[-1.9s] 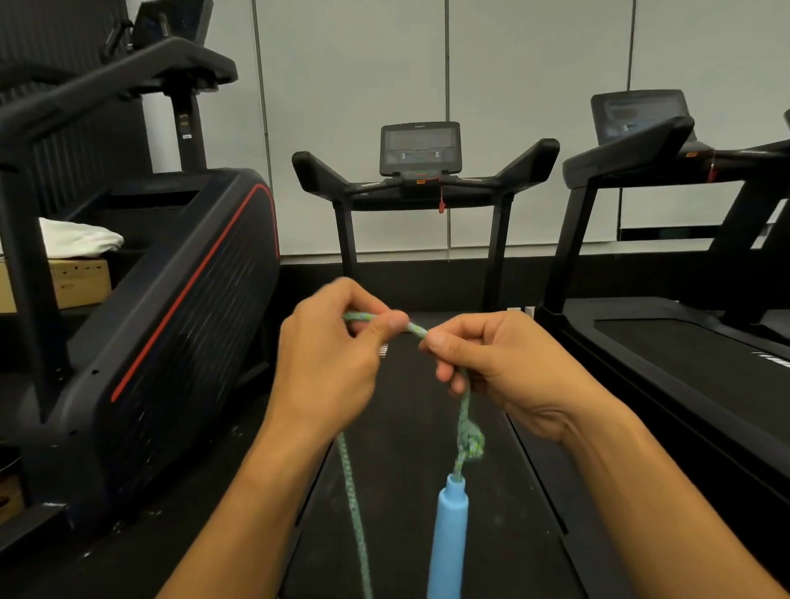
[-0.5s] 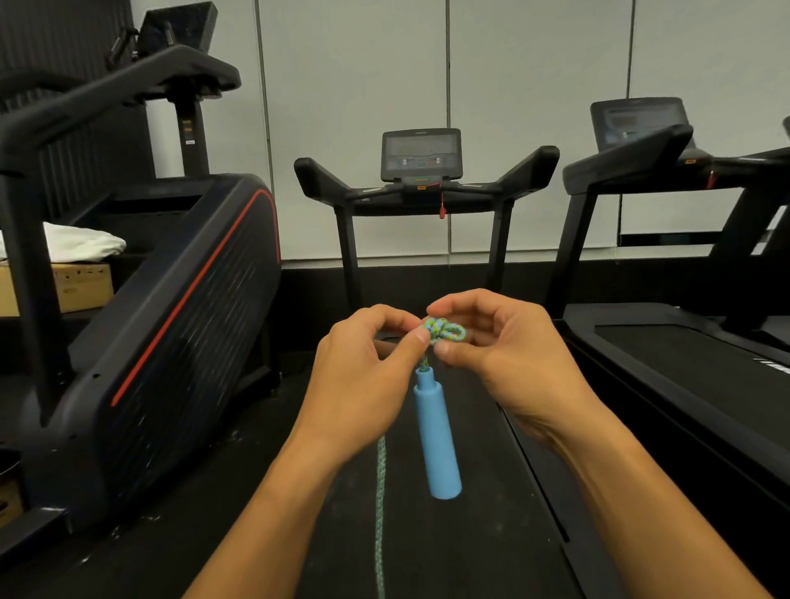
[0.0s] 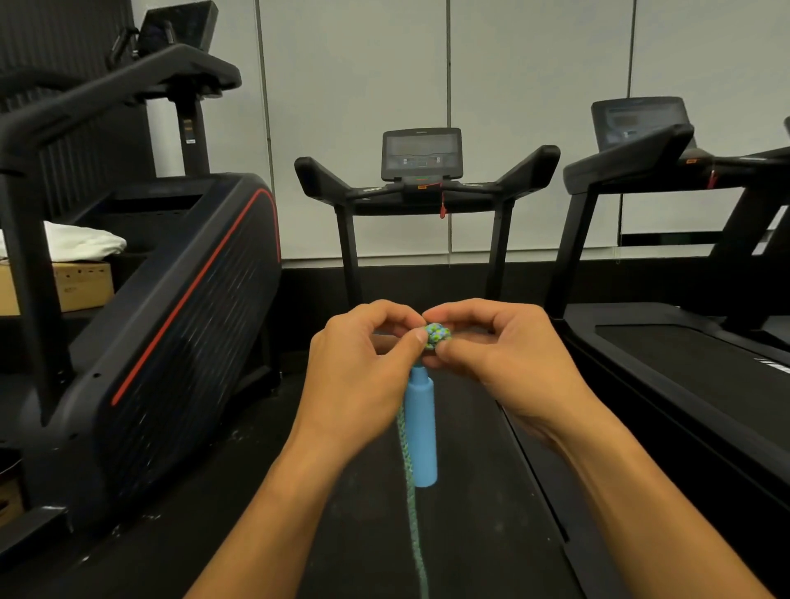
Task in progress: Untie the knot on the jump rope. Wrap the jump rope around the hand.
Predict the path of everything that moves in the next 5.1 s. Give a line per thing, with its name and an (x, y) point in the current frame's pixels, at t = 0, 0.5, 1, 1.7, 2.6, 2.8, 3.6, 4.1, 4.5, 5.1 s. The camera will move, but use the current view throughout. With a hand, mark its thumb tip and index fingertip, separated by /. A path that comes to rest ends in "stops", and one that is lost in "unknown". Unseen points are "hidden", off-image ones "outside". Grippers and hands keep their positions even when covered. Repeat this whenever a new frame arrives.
green jump rope with blue handles: (420, 371) (421, 387) (411, 393) (425, 374) (432, 369) (425, 363) (463, 370) (437, 373) (434, 392) (432, 440)
left hand: (421, 331)/(426, 325) (427, 338)/(430, 326) (402, 337)/(414, 343) (413, 328)/(425, 329) (419, 343)/(437, 349) (419, 335)/(440, 330) (357, 312)/(385, 286) (334, 299)/(361, 274) (341, 299)/(366, 279) (416, 344)/(413, 362)
right hand: (436, 348)/(424, 321) (429, 351)/(429, 333) (421, 362)/(416, 343) (436, 356)/(434, 338) (449, 334)/(441, 321) (444, 328)/(444, 320) (476, 331)/(458, 303) (471, 332)/(454, 313) (501, 333)/(495, 305) (461, 311)/(440, 317)

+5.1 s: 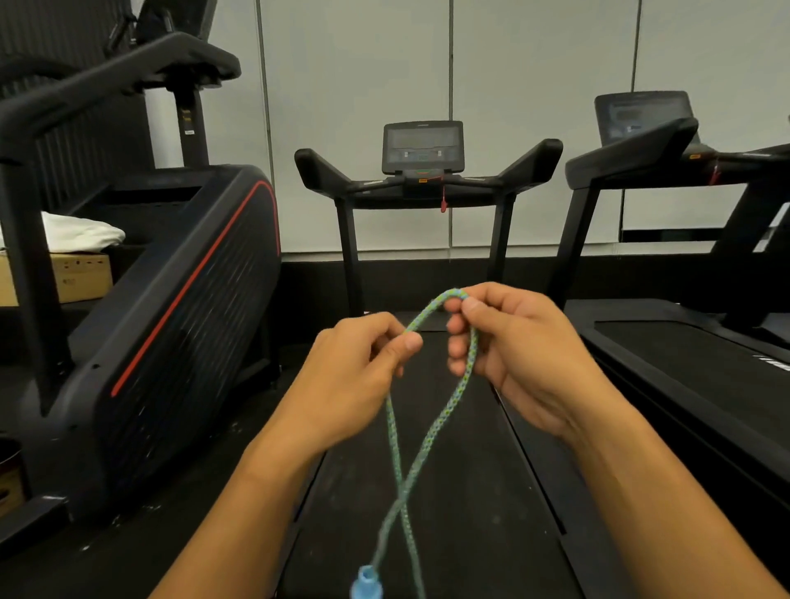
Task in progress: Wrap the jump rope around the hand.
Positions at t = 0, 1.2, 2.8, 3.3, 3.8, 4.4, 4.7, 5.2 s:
green jump rope with blue handles: (432, 432) (360, 403) (428, 390) (327, 324) (340, 345) (367, 404) (406, 413) (437, 430)
left hand: (417, 336)/(413, 354) (389, 325)/(407, 298) (446, 489)/(538, 463) (366, 336)/(381, 225) (380, 322)/(376, 210) (413, 400)/(427, 252) (445, 463)/(493, 343) (508, 407)/(558, 481)
right hand: (462, 303)/(441, 309) (471, 335)/(469, 316) (436, 315)/(439, 319) (379, 397)/(390, 419) (378, 391)/(396, 420) (405, 412)/(424, 435) (422, 393)/(426, 407) (435, 362)/(435, 364)

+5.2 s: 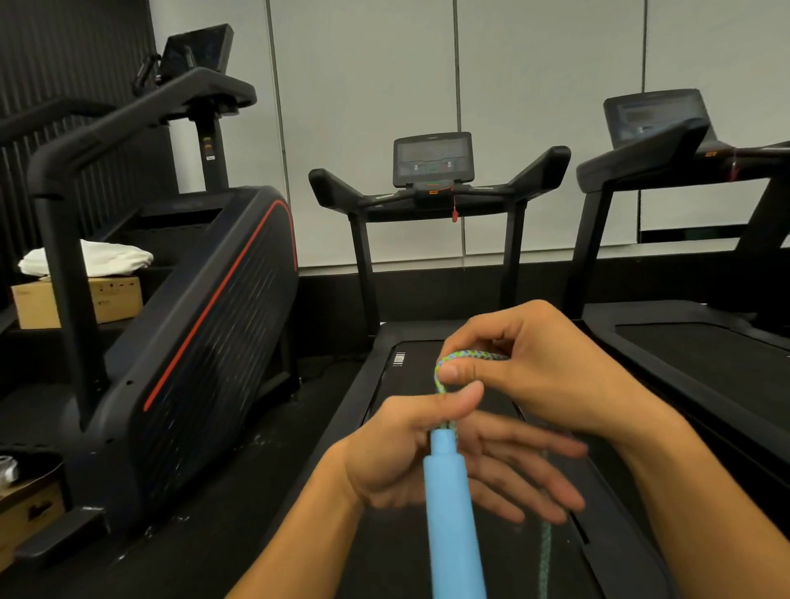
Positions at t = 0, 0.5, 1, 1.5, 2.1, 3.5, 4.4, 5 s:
green jump rope with blue handles: (443, 435) (383, 399) (372, 404) (389, 426) (428, 447) (386, 408) (419, 435) (450, 427)
left hand: (507, 412)/(561, 482) (443, 378)/(444, 252) (412, 391)/(398, 259) (431, 427)/(486, 324) (488, 452)/(520, 421) (422, 398)/(465, 304) (452, 443)/(513, 383) (510, 471)/(549, 434)
right hand: (439, 371)/(439, 373) (441, 406)/(448, 433) (443, 435)/(427, 440) (430, 413)/(439, 426) (443, 381)/(440, 359) (426, 409)/(436, 446) (444, 422)/(452, 429) (451, 389)/(453, 371)

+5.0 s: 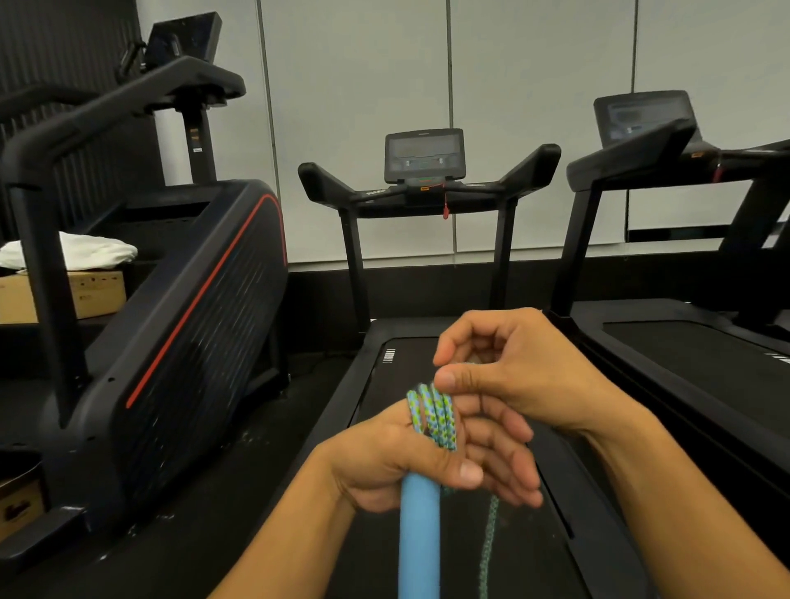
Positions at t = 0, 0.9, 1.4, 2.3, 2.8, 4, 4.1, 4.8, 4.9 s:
green jump rope with blue handles: (433, 424) (359, 393) (368, 378) (407, 437) (427, 441) (419, 424) (406, 402) (370, 378) (372, 381)
left hand: (493, 468)/(532, 430) (400, 372)/(385, 262) (408, 366)/(399, 267) (468, 430)/(505, 410) (489, 425)/(528, 419) (470, 396)/(521, 368) (451, 380)/(480, 301) (397, 361)/(386, 267) (408, 372)/(392, 267)
right hand: (434, 385)/(437, 367) (419, 405)/(394, 396) (430, 417)/(441, 441) (421, 368)/(420, 349) (443, 352)/(446, 337) (426, 388)/(425, 372) (420, 411)/(410, 389) (416, 398)/(415, 412) (417, 405)/(415, 414)

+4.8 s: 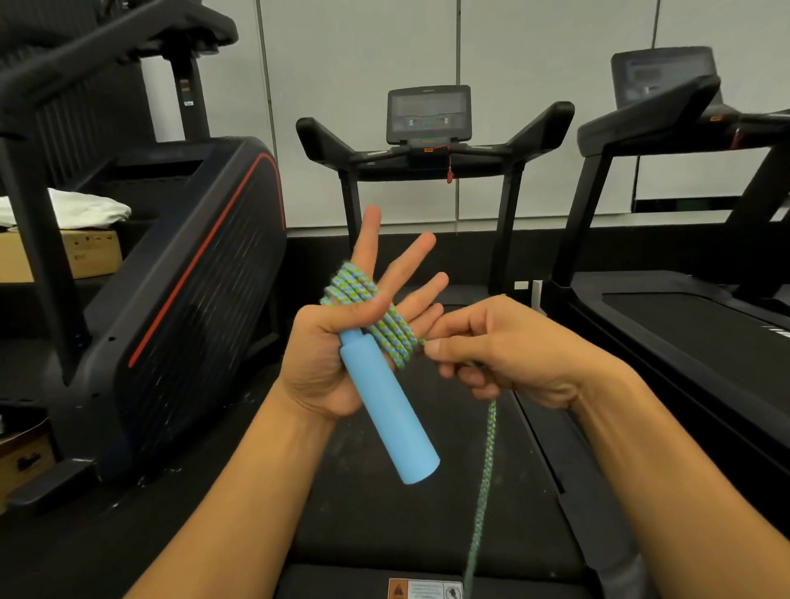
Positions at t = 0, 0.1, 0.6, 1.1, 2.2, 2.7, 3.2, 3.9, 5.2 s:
green jump rope with blue handles: (377, 331) (379, 334) (396, 355) (400, 384) (388, 345) (414, 346) (438, 410) (415, 336) (426, 361)
left hand: (407, 311)/(395, 217) (418, 321)/(401, 216) (433, 314)/(434, 242) (452, 355)/(478, 364) (426, 336)/(424, 220) (450, 373)/(475, 319) (492, 393)/(547, 367) (468, 355)/(493, 252) (475, 370)/(510, 349)
right hand: (423, 352)/(421, 366) (423, 359)/(421, 369) (441, 382)/(427, 381) (424, 312)/(427, 323) (449, 368)/(436, 371) (442, 322)/(447, 312) (448, 316)/(470, 301) (443, 319)/(429, 316) (453, 325)/(453, 320)

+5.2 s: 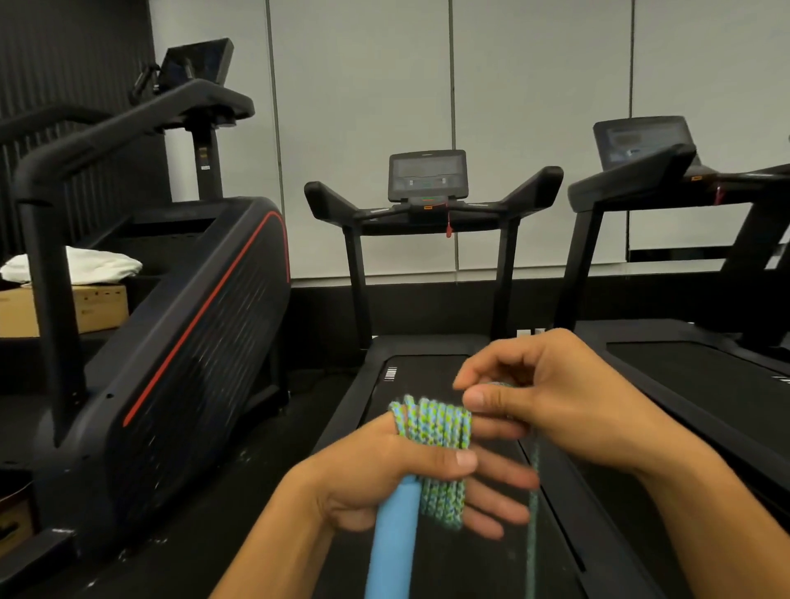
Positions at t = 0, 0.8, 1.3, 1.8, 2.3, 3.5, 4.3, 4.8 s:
green jump rope with blue handles: (432, 438) (401, 396) (420, 400) (432, 410) (443, 424) (452, 434) (464, 444) (459, 440)
left hand: (482, 449)/(517, 424) (425, 369)/(435, 303) (453, 428)/(476, 357) (468, 412)/(486, 421) (485, 436)/(500, 408) (498, 455)/(519, 393) (455, 360)/(548, 415) (499, 437)/(519, 460)
right hand: (459, 401)/(458, 396) (462, 413)/(461, 429) (455, 392)/(466, 421) (457, 388)/(463, 405) (460, 378)/(458, 383) (456, 362)/(456, 365) (469, 366)/(466, 388) (462, 384)/(461, 393)

